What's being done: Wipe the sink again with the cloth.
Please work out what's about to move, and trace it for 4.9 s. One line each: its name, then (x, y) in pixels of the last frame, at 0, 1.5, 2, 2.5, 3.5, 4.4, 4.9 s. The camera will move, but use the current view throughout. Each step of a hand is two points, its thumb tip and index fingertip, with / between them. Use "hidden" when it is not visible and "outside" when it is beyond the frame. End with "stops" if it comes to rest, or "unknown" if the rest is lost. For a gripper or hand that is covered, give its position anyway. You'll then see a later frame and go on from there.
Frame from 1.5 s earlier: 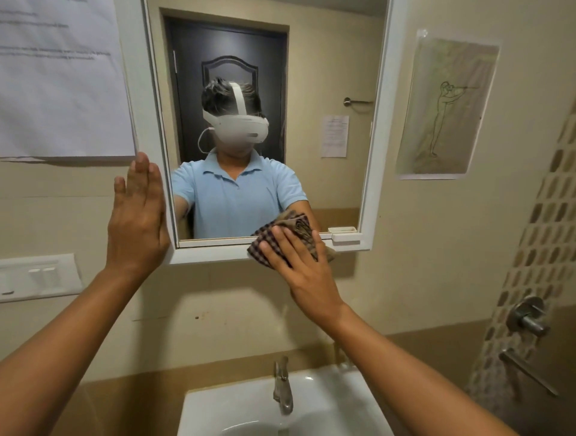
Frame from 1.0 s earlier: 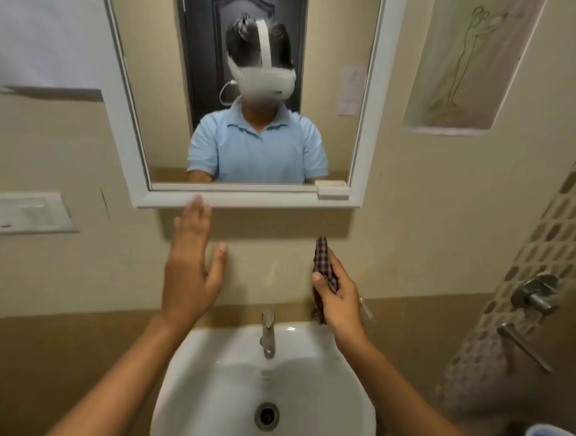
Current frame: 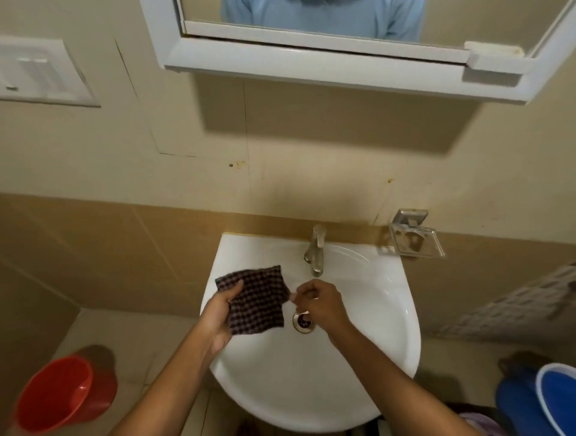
dark checkered cloth: (255, 299) (250, 253) (277, 260) (329, 284) (388, 276) (351, 410) (264, 401)
left hand: (244, 284)/(259, 287) (267, 272)/(259, 246) (301, 275)/(287, 251) (350, 301)/(337, 272) (414, 288)/(405, 259) (378, 435)/(363, 382) (298, 420)/(277, 399)
right hand: (289, 298)/(298, 296) (358, 284)/(356, 264) (380, 283)/(372, 262) (394, 290)/(392, 273) (415, 301)/(409, 295) (418, 353)/(410, 335) (386, 384)/(380, 367)

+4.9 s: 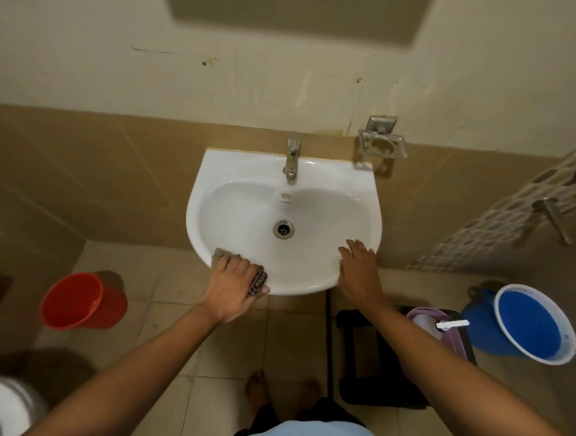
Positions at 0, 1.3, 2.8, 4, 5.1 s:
dark checkered cloth: (240, 271) (214, 206) (324, 229) (246, 198) (283, 227)
left hand: (267, 283)/(253, 274) (228, 225)/(226, 203) (345, 214)/(319, 225) (247, 171)/(240, 199) (278, 208)/(290, 218)
right hand: (346, 266)/(344, 256) (337, 262)/(338, 261) (369, 237)/(364, 225) (360, 240)/(358, 224) (305, 220)/(314, 215)

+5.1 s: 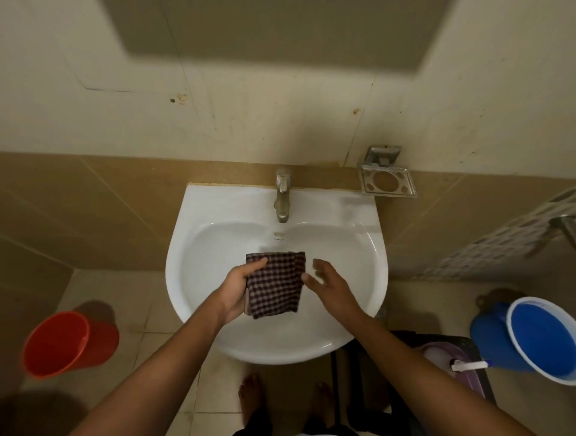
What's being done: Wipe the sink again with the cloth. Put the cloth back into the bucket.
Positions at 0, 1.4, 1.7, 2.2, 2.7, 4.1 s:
dark checkered cloth: (275, 283) (253, 293) (261, 303) (297, 295) (409, 372) (463, 417)
left hand: (269, 262)/(283, 270) (248, 270)/(259, 271) (254, 277)/(275, 280) (292, 293)/(297, 286) (404, 366)/(412, 361) (460, 405)/(459, 399)
right hand: (301, 274)/(311, 260) (274, 275)/(268, 275) (263, 297)/(260, 295) (300, 294)/(302, 295) (414, 376)/(412, 374) outside

